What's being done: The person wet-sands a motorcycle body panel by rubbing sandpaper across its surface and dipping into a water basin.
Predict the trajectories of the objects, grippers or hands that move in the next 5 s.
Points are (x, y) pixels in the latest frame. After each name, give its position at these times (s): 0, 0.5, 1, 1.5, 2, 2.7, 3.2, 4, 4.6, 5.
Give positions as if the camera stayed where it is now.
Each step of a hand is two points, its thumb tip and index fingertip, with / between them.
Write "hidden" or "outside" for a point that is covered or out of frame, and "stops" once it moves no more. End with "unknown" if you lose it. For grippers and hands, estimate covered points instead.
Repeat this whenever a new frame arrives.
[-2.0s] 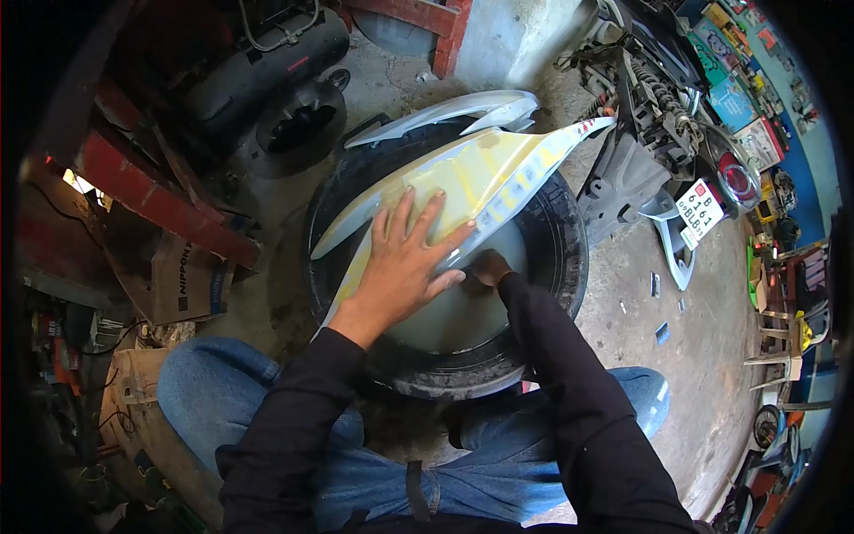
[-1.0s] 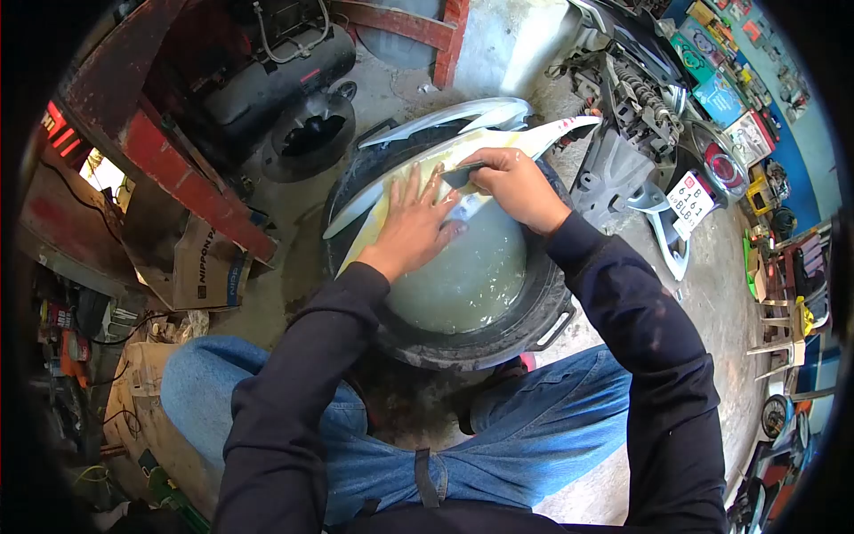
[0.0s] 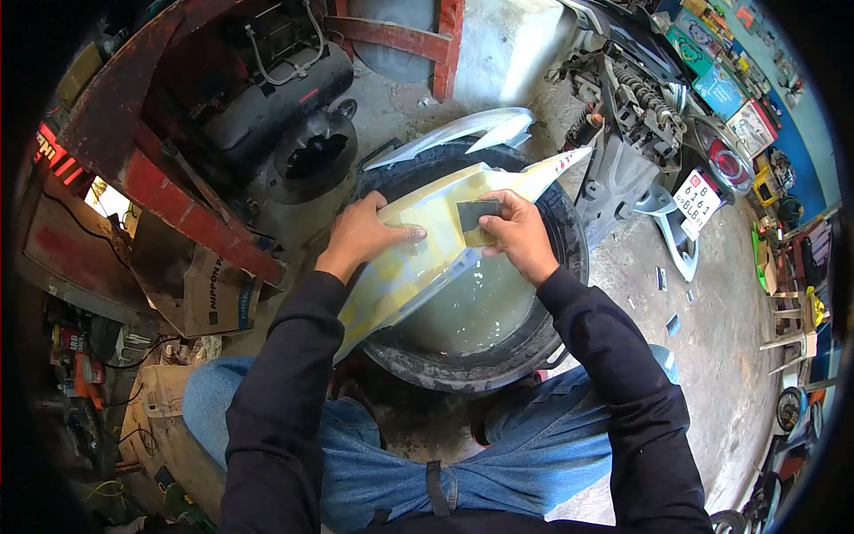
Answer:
yellow and pale blue motorcycle body panel: (427, 243) (428, 249) (431, 255) (436, 251) (440, 235) (445, 220) (444, 216) (439, 218) (438, 213) (443, 212)
dark sandpaper with yellow pad: (478, 220) (481, 212) (485, 211) (456, 254) (502, 201) (506, 205) (502, 206) (491, 208) (494, 202) (509, 194)
left hand: (420, 239)/(384, 208) (429, 233)/(390, 205) (433, 237)/(401, 220) (439, 228)/(402, 214) (432, 224)/(401, 204) (427, 222)/(397, 175) (413, 224)/(395, 169) (421, 234)/(412, 165) (421, 230)/(420, 169) (425, 230)/(426, 167)
right hand: (480, 218)/(475, 200) (502, 228)/(482, 213) (491, 219)/(483, 185) (474, 264)/(454, 246) (507, 227)/(492, 207) (510, 226)/(496, 210) (504, 230)/(492, 213) (489, 240)/(480, 217) (502, 224)/(490, 206) (506, 216)/(497, 197)

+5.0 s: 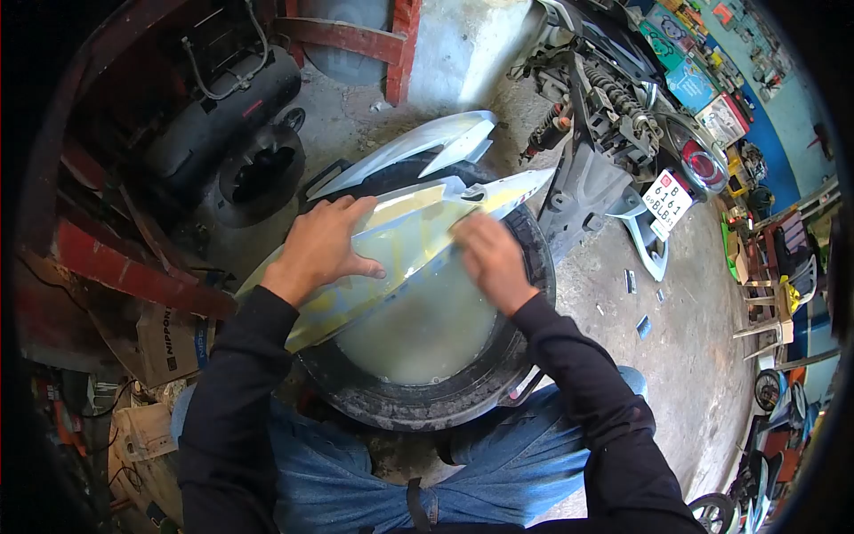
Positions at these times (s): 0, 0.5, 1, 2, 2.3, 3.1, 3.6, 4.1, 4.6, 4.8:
dark sandpaper with yellow pad: (467, 222) (478, 212) (484, 209) (474, 214) (443, 239) (431, 253) (426, 254) (427, 256) (445, 238) (468, 215)
right hand: (464, 246)/(453, 227) (481, 235)/(472, 216) (487, 224)/(480, 206) (470, 233)/(468, 211) (443, 265)/(435, 244) (439, 270)/(432, 255) (431, 274)/(415, 265) (431, 268)/(423, 261) (445, 250)/(443, 239) (465, 226)/(466, 215)

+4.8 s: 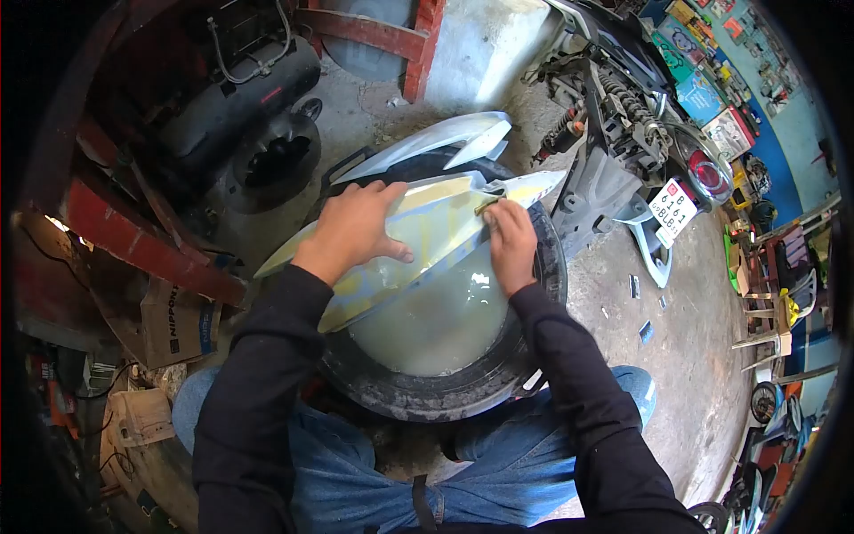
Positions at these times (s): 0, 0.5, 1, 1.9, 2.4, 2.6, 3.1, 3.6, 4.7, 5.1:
dark sandpaper with yellow pad: (488, 208) (495, 204) (481, 213) (469, 226) (469, 225) (481, 205) (477, 218) (469, 228) (466, 233) (469, 221)
right hand: (485, 218)/(486, 208) (491, 214)/(492, 200) (478, 225)/(475, 213) (468, 249)/(468, 219) (459, 243)/(474, 211) (474, 222)/(492, 189) (469, 237)/(474, 205) (466, 247)/(477, 215) (457, 255)/(467, 220) (461, 243)/(474, 209)

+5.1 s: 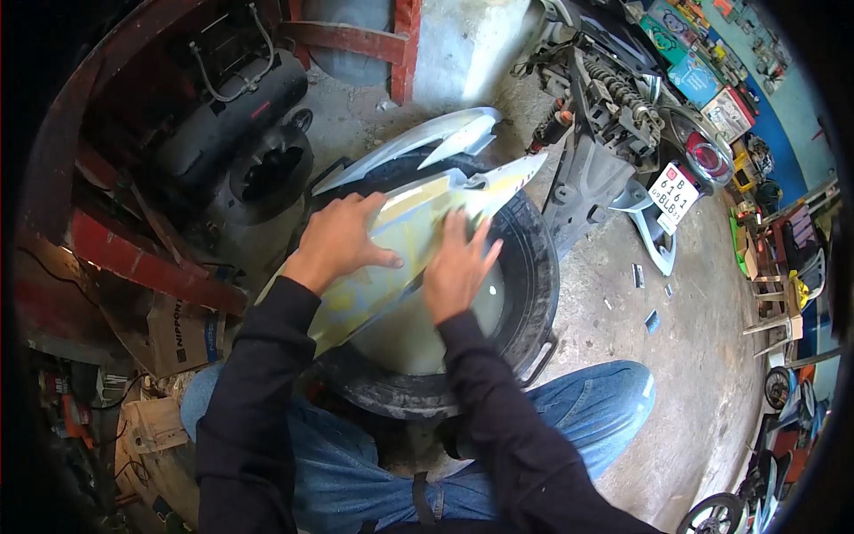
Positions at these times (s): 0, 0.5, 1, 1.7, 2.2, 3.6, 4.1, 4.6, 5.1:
dark sandpaper with yellow pad: (451, 220) (450, 233) (457, 207) (465, 219) (487, 195) (498, 193) (441, 239) (438, 235) (454, 233)
right hand: (444, 242)/(455, 208) (439, 253)/(451, 218) (445, 238)/(458, 202) (460, 236)/(465, 209) (485, 208)/(488, 188) (499, 202)/(493, 189) (438, 251)/(443, 222) (425, 258)/(440, 223) (457, 260)/(453, 233)

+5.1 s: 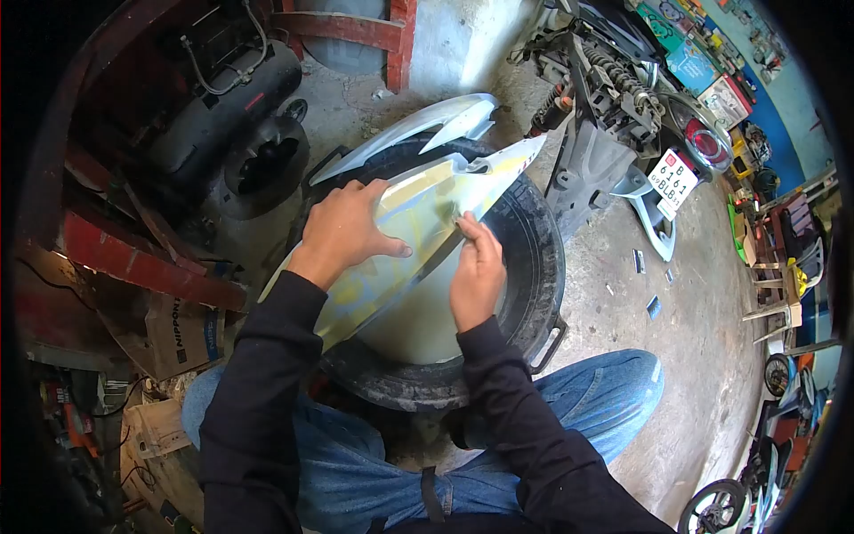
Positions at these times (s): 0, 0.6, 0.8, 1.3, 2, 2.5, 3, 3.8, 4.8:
dark sandpaper with yellow pad: (459, 219) (466, 225) (467, 228) (465, 230) (442, 237) (431, 249) (443, 235) (451, 221) (452, 230)
left hand: (400, 250)/(381, 187) (403, 254)/(384, 189) (403, 254)/(386, 190) (403, 253)/(383, 190) (401, 252)/(382, 192) (408, 237)/(379, 192) (410, 210)/(381, 195) (408, 217)/(382, 200) (410, 210)/(380, 200)
right hand: (463, 247)/(458, 219) (459, 247)/(466, 211) (462, 246)/(469, 212) (453, 232)/(469, 222) (433, 249)/(450, 223) (428, 252)/(438, 229) (425, 254)/(447, 229) (436, 244)/(452, 220) (424, 249)/(443, 220)

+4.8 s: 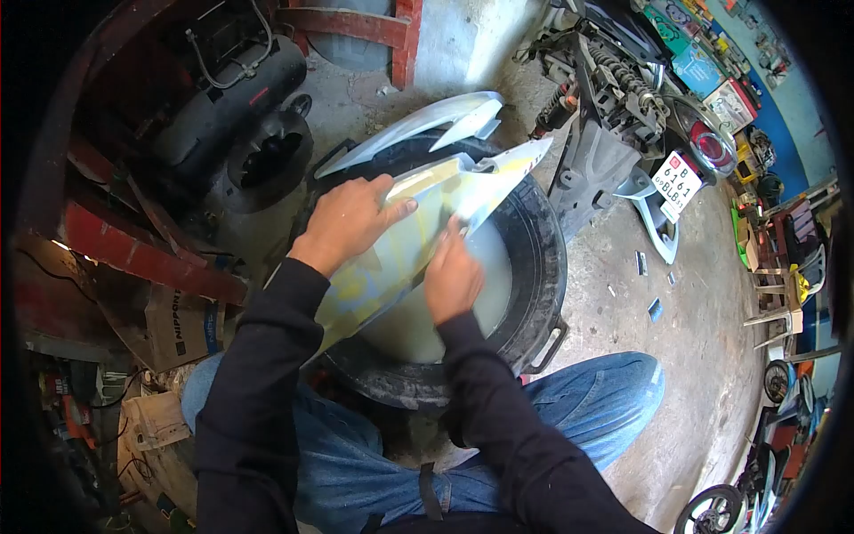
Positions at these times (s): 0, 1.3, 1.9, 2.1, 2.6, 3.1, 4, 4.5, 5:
dark sandpaper with yellow pad: (454, 227) (430, 251) (422, 259) (448, 227) (461, 207) (444, 230) (454, 219) (430, 247) (458, 215)
right hand: (425, 245)/(445, 217) (416, 265)/(433, 242) (407, 272)/(427, 241) (432, 247)/(453, 216) (441, 218)/(469, 192) (431, 243)/(447, 218) (431, 236)/(449, 211) (421, 249)/(442, 225) (436, 232)/(458, 204)

